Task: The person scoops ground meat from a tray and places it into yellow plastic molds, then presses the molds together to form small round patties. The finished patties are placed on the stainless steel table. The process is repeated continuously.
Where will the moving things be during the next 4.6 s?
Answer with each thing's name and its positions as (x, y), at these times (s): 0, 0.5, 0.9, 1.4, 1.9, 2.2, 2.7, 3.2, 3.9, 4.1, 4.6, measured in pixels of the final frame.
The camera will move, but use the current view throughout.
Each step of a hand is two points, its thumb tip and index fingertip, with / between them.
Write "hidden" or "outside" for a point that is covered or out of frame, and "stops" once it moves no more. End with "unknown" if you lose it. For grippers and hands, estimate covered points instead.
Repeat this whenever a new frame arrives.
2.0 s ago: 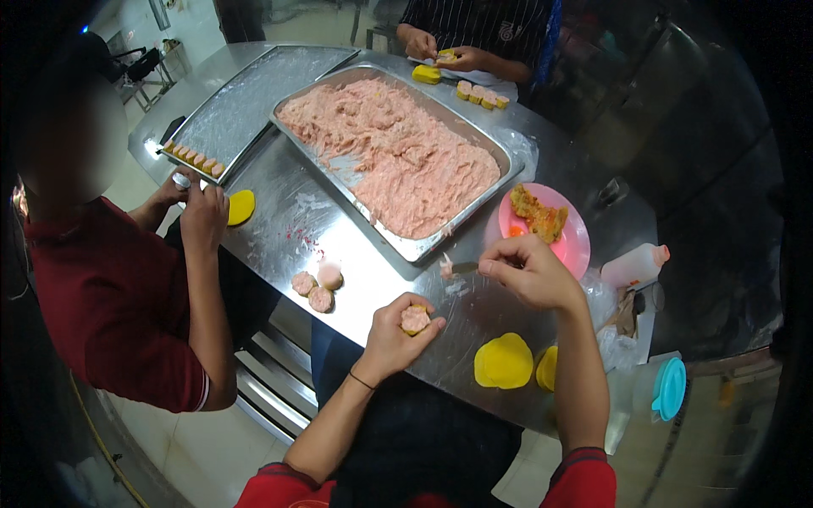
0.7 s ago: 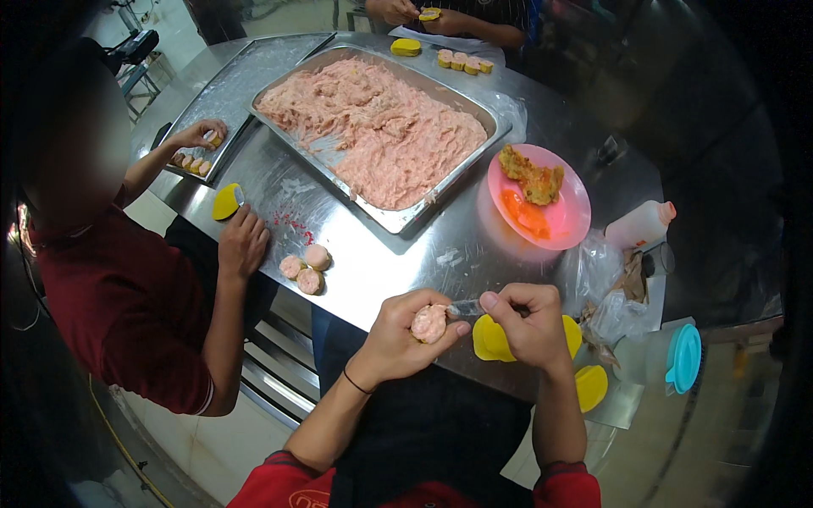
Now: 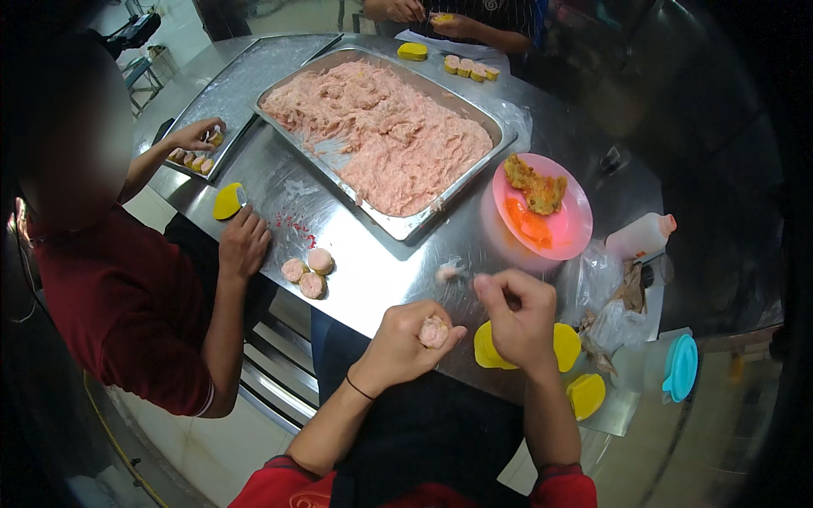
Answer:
small metal spatula: (462, 274) (452, 204) (464, 190) (462, 249) (455, 325) (454, 329) (470, 335) (473, 329) (464, 340) (470, 342) (464, 337)
meat dumpling with yellow wrapper: (433, 333) (427, 324) (425, 324) (423, 325) (429, 337) (429, 342) (439, 355) (440, 349) (441, 357) (434, 351) (432, 351)
left hand: (462, 333)/(443, 329) (454, 323)/(437, 324) (454, 324)/(437, 325) (453, 327)/(434, 328) (465, 343)/(448, 338) (463, 345)/(449, 338) (475, 363)/(460, 345) stops
right hand: (477, 280)/(485, 290) (471, 207)/(475, 211) (481, 194)/(484, 202) (478, 252)/(490, 269) (462, 320)/(485, 330) (463, 322)/(486, 335) (486, 324)/(501, 334) (478, 329)/(503, 335) (478, 330)/(503, 339) (479, 330)/(507, 339) (473, 329)/(502, 341)

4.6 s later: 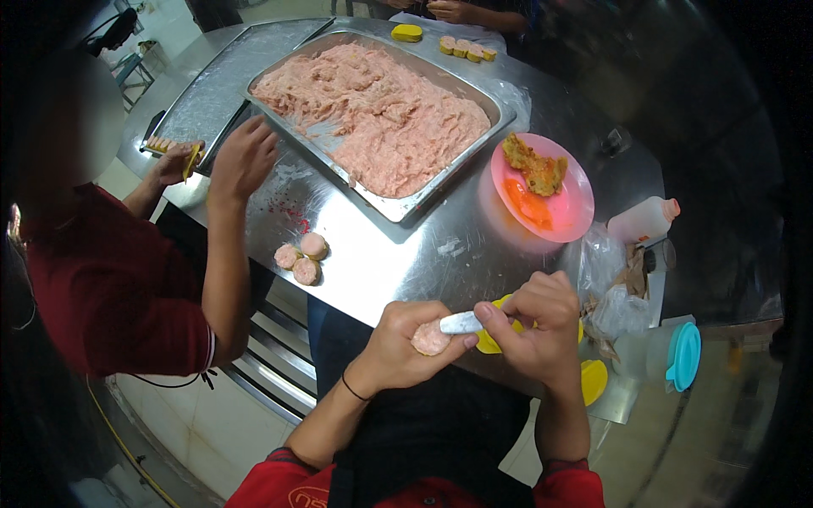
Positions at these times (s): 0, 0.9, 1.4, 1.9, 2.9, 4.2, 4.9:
small metal spatula: (464, 323) (439, 324) (445, 322) (390, 277) (322, 220) (382, 321) (442, 296)
meat dumpling with yellow wrapper: (431, 338) (420, 338) (429, 342) (394, 336) (337, 360) (351, 327) (365, 305)
left hand: (475, 344)/(459, 333) (457, 334)/(438, 324) (465, 345)/(453, 317) (439, 335)/(426, 308) (385, 354)/(363, 351) (389, 325)/(369, 324) (388, 316)/(374, 288)
right hand: (472, 315)/(503, 327) (458, 308)/(491, 322) (464, 308)/(492, 320) (470, 295)/(479, 298) (353, 235)/(336, 221) (439, 340)/(406, 313) (476, 320)/(461, 298)

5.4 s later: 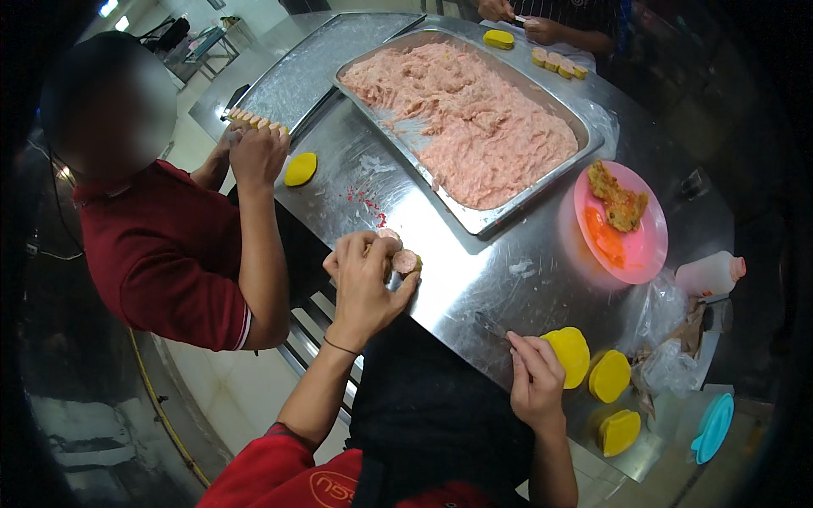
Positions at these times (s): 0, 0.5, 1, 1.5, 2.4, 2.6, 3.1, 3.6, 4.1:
small metal spatula: (494, 326) (494, 324) (513, 351) (577, 393) (582, 384) (580, 379) (530, 150) (514, 145) (502, 141)
yellow dumpling wrapper: hidden hidden hidden (563, 349) (533, 336) (513, 323) (493, 286) stops
left hand: (415, 279)/(396, 249) (404, 283)/(406, 256) (432, 288)/(436, 248) (545, 373)/(555, 363) (531, 318)/(535, 322) (514, 308)/(516, 313) (496, 281)/(487, 281) stops
right hand: (520, 353)/(514, 333) (519, 353)/(514, 333) (535, 371)/(536, 354) (576, 404)/(570, 395) (577, 397)/(572, 391) (574, 396)/(569, 387) (552, 173)/(546, 168) (520, 138)/(517, 139) (514, 143)/(511, 144)

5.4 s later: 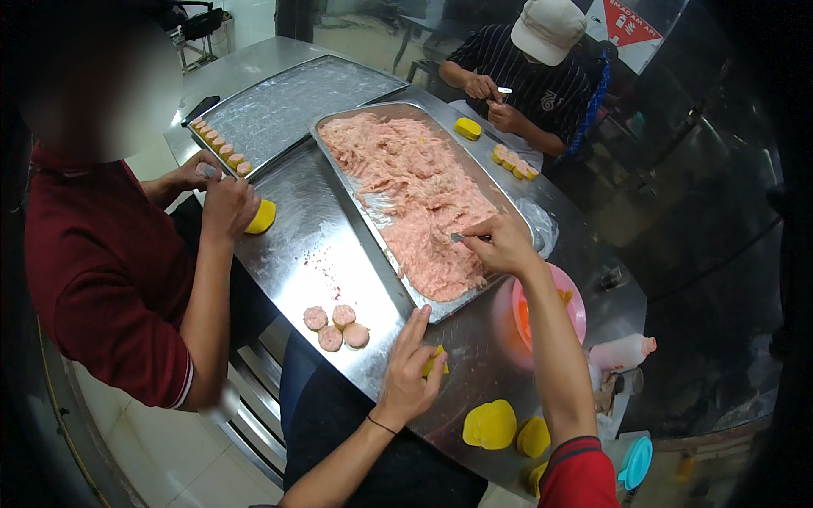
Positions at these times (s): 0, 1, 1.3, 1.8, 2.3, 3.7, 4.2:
small metal spatula: (460, 237) (450, 369) (438, 376) (447, 375) (470, 284) (453, 240) (443, 239)
yellow dumpling wrapper: (434, 363) (435, 369) (432, 373) (427, 372) (404, 367) (413, 370) (413, 369)
left hand: (441, 356)/(434, 354) (399, 347)/(436, 344) (397, 349)/(438, 352) (397, 349)/(430, 348) (379, 354)/(404, 346) (408, 369)/(417, 353) (410, 370)/(419, 353)
right hand: (468, 243)/(465, 237) (475, 397)/(466, 370) (469, 402)/(456, 379) (472, 402)/(460, 378) (496, 313)/(486, 291) (471, 248)/(463, 243) (463, 246)/(456, 242)

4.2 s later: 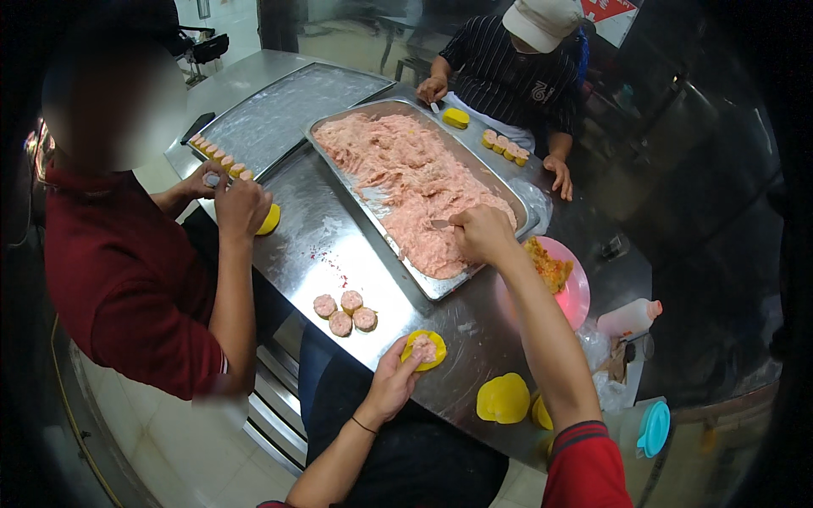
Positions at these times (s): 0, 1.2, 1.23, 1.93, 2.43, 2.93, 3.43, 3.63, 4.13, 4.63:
small metal spatula: (441, 224) (435, 360) (434, 361) (429, 385) (437, 379) (449, 374) (440, 388) (433, 397) (466, 377) (443, 386)
yellow dumpling wrapper: (423, 349) (424, 356) (424, 356) (417, 386) (411, 385) (418, 385) (424, 401) (424, 405) (434, 391) (429, 399)
left hand: (420, 350)/(427, 334) (396, 340)/(431, 332) (397, 341)/(430, 332) (439, 398)/(426, 387) (441, 392)/(419, 388) (446, 392)/(435, 381) (451, 407)/(437, 401) (446, 406)/(436, 400) (454, 400)/(449, 378) (454, 398)/(437, 393)
right hand: (460, 228)/(453, 225) (464, 381)/(448, 360) (462, 381)/(447, 361) (455, 393)/(442, 378) (467, 386)/(456, 373) (472, 376)/(469, 371) (453, 380)/(471, 388) (451, 385)/(472, 392) (477, 367)/(490, 379) (461, 373)/(475, 383)

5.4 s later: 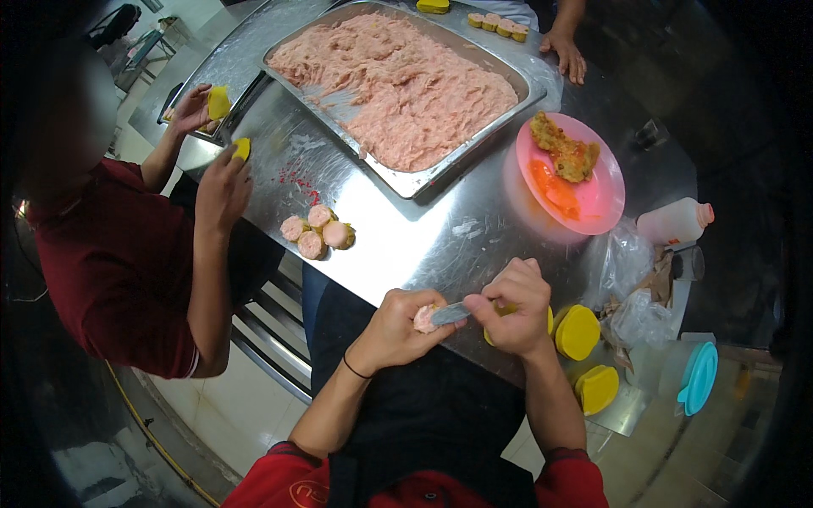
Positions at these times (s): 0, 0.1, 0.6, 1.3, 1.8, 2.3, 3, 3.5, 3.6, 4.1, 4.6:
small metal spatula: (451, 312) (450, 304) (437, 312) (442, 309) (462, 299) (453, 307) (468, 293) (476, 274) (465, 249) (338, 180) (334, 179)
yellow dumpling wrapper: (427, 319) (427, 320) (431, 325) (421, 325) (422, 309) (416, 319) (421, 310) (404, 316) (390, 317) (357, 331) (346, 336)
left hand: (463, 325)/(445, 319) (461, 323)/(442, 319) (461, 323)/(443, 317) (458, 330)/(439, 323) (450, 317)/(439, 302) (456, 323)/(438, 320) (446, 320)/(444, 295) (440, 319)/(418, 320) (424, 316)/(402, 321) (391, 328)/(372, 335) (380, 332)/(360, 337)
right hand: (467, 296)/(489, 302) (468, 293)/(488, 299) (457, 299)/(478, 307) (459, 296)/(479, 308) (474, 283)/(492, 300) (464, 295)/(485, 304) (483, 276)/(500, 295) (492, 267)/(498, 276) (489, 262)/(489, 259) (373, 206)/(359, 186) (365, 194)/(348, 178)

